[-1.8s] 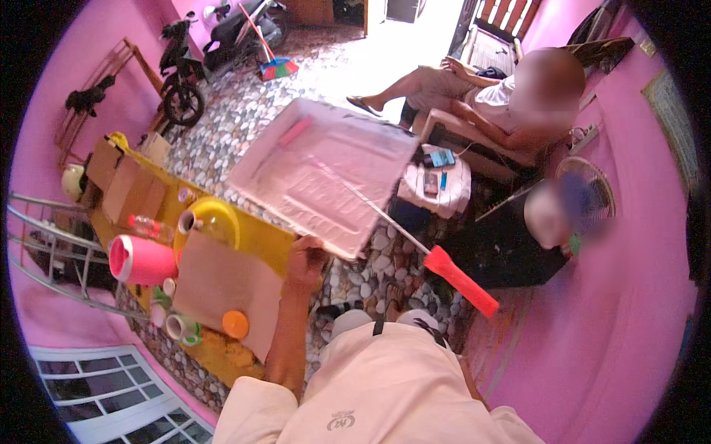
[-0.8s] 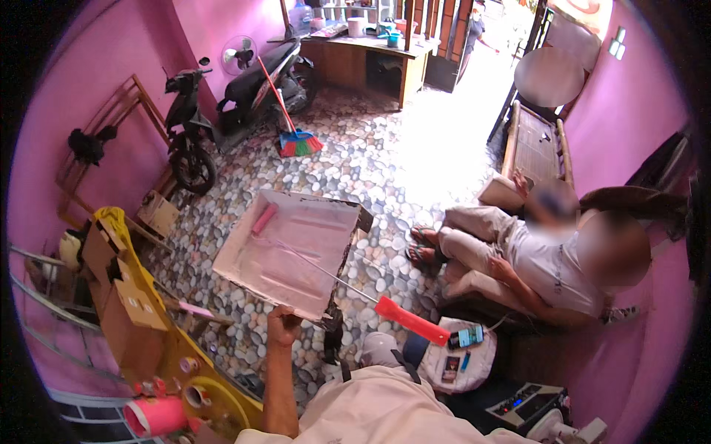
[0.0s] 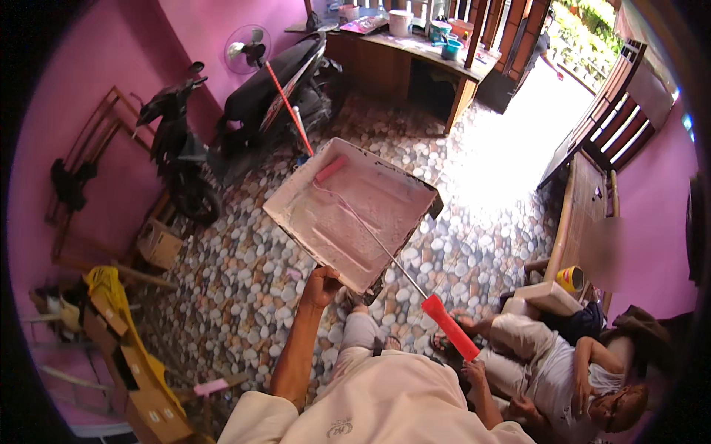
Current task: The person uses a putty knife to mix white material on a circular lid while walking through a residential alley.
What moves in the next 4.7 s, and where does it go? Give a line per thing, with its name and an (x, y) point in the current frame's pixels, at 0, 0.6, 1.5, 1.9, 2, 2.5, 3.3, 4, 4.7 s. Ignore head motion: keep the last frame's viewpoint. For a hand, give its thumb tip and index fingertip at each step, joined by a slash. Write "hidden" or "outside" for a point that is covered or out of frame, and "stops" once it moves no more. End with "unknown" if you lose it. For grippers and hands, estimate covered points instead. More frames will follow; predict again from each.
paint tray: (351, 214) (375, 95) (400, 55) (410, 55) (414, 54) (417, 55) (421, 59) (420, 41) (420, 41)
paint roller with red handle: (386, 250) (387, 110) (400, 63) (404, 60) (407, 58) (410, 42) stops
left hand: (336, 269)/(335, 266) (347, 118)/(355, 116) (375, 57)/(382, 60) (383, 52)/(389, 55) (388, 51)/(393, 54) (392, 52)/(397, 54) (395, 49)/(398, 50) (400, 43)/(400, 42) (405, 54)/(406, 53)
right hand: (467, 360)/(465, 361) (432, 267)/(432, 270) (438, 80)/(439, 86) (433, 69)/(433, 75) (436, 64)/(435, 70) (392, 51)/(394, 57) (385, 48)/(385, 53) (431, 53)/(439, 60) (445, 39)/(448, 40)

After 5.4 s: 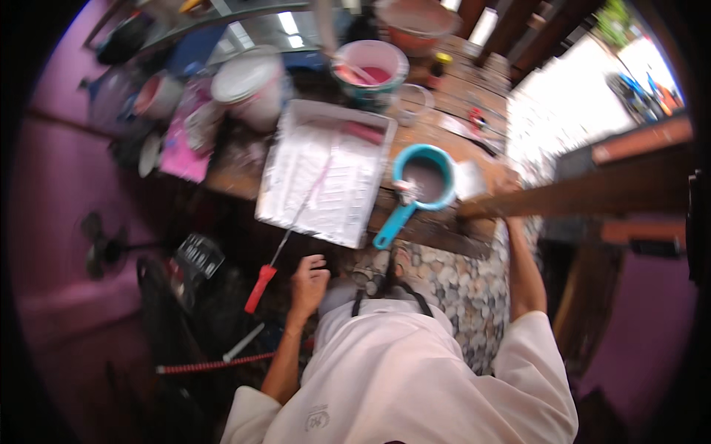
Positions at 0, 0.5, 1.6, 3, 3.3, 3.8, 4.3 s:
paint-stained hand tool with dark handle: (405, 191) (405, 191) (412, 193) (413, 178) (414, 180) (406, 193) (406, 193)
putty knife with black handle: (467, 131) (467, 131) (474, 141) (480, 216) (464, 202) (420, 188) (420, 188)
left hand: (327, 271)/(322, 257) (347, 271)/(338, 256) (413, 209)/(409, 182) (413, 175)/(399, 176) (421, 178)/(406, 179) (293, 250)/(272, 237) (279, 291)/(274, 287)
right hand: (494, 188)/(500, 179) (489, 161)/(499, 153) (489, 167)/(495, 154) (507, 250)/(505, 243) (462, 200)/(472, 194) (415, 223)/(425, 209) (338, 271)/(344, 262)

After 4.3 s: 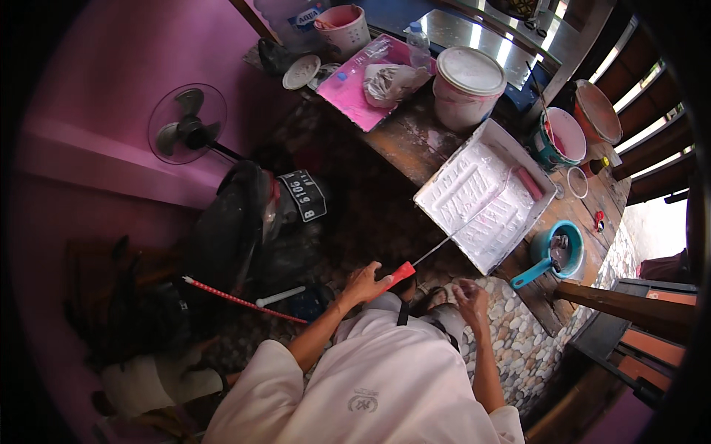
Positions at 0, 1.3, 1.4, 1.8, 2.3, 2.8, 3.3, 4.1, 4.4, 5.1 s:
round lid covered in white putty: (301, 71) (306, 73) (303, 73) (277, 80) (245, 108) (244, 108) (244, 108) (326, 132) (396, 180) (501, 366)
round grey lid with putty residue: (324, 77) (324, 77) (324, 77) (324, 77) (324, 77) (327, 73) (289, 71) (323, 149) (374, 216) (488, 408)
pink-stained putty knife with dark handle: hidden hidden hidden (308, 67) (306, 64) (302, 73) (260, 77) (269, 165) (305, 211) (463, 380)
left hand: (388, 276)/(379, 270) (303, 88)/(306, 88) (301, 88)/(303, 87) (268, 104)/(272, 100) (238, 138)/(241, 133) unknown
right hand: (456, 287)/(462, 281) (369, 186)/(378, 182) (355, 162)/(362, 156) (324, 89)/(327, 82) (323, 77)/(327, 76) (316, 88)/(320, 89) (285, 92)/(288, 90) (304, 189)/(306, 186) (336, 246)/(338, 244) (448, 395)/(447, 397)

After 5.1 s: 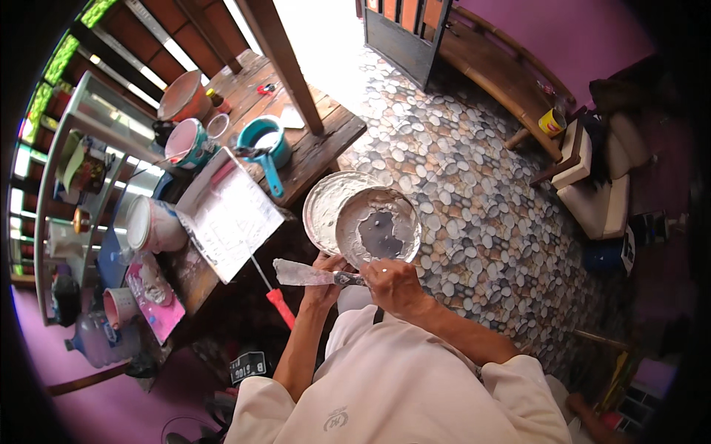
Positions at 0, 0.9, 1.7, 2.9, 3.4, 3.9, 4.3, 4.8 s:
round lid covered in white putty: (344, 212) (396, 66) (356, 13) outside (218, 25) (193, 49) (170, 65) (144, 78)
round grey lid with putty residue: (378, 229) (432, 47) outside outside outside (178, 37) (165, 69) (160, 79)
pink-stained putty knife with dark handle: (320, 275) (395, 51) outside outside (217, 1) (183, 37) (171, 67) (163, 78)
left hand: (341, 254)/(339, 239) (393, 85)/(388, 84) (361, 22)/(360, 23) outside (228, 20)/(225, 25) (203, 39)/(200, 46) (180, 54)/(176, 61) (152, 66)/(149, 74)
right hand: (369, 274)/(370, 275) (427, 77)/(427, 72) (384, 2)/outside outside outside/(224, 1) (188, 37)/(187, 38) (173, 68)/(173, 70) (171, 74)/(169, 78)

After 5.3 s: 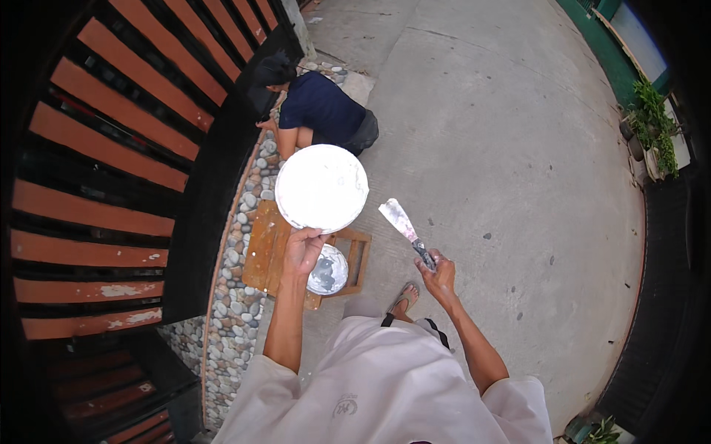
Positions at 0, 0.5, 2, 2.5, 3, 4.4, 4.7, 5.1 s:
round lid covered in white putty: (321, 189) (400, 111) outside outside outside outside stops
pink-stained putty knife with dark handle: (409, 233) (457, 157) outside outside outside outside stops
left hand: (317, 232)/(313, 204) (399, 142)/(394, 125) outside outside outside outside stops
right hand: (417, 261)/(424, 257) (471, 184)/(475, 175) outside outside outside outside stops

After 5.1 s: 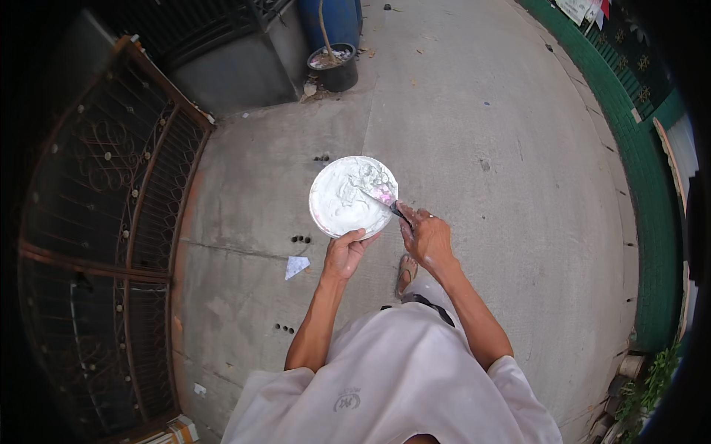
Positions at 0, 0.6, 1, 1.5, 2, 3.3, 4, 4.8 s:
round lid covered in white putty: (353, 198) (361, 55) (373, 10) outside outside outside outside outside
pink-stained putty knife with dark handle: (387, 200) (386, 51) (392, 7) outside outside outside outside outside
left hand: (362, 233)/(358, 210) (368, 70)/(362, 66) (377, 16)/(374, 16) outside outside outside outside outside
right hand: (405, 223)/(402, 204) (401, 61)/(397, 52) (403, 13)/(402, 8) outside outside outside outside outside

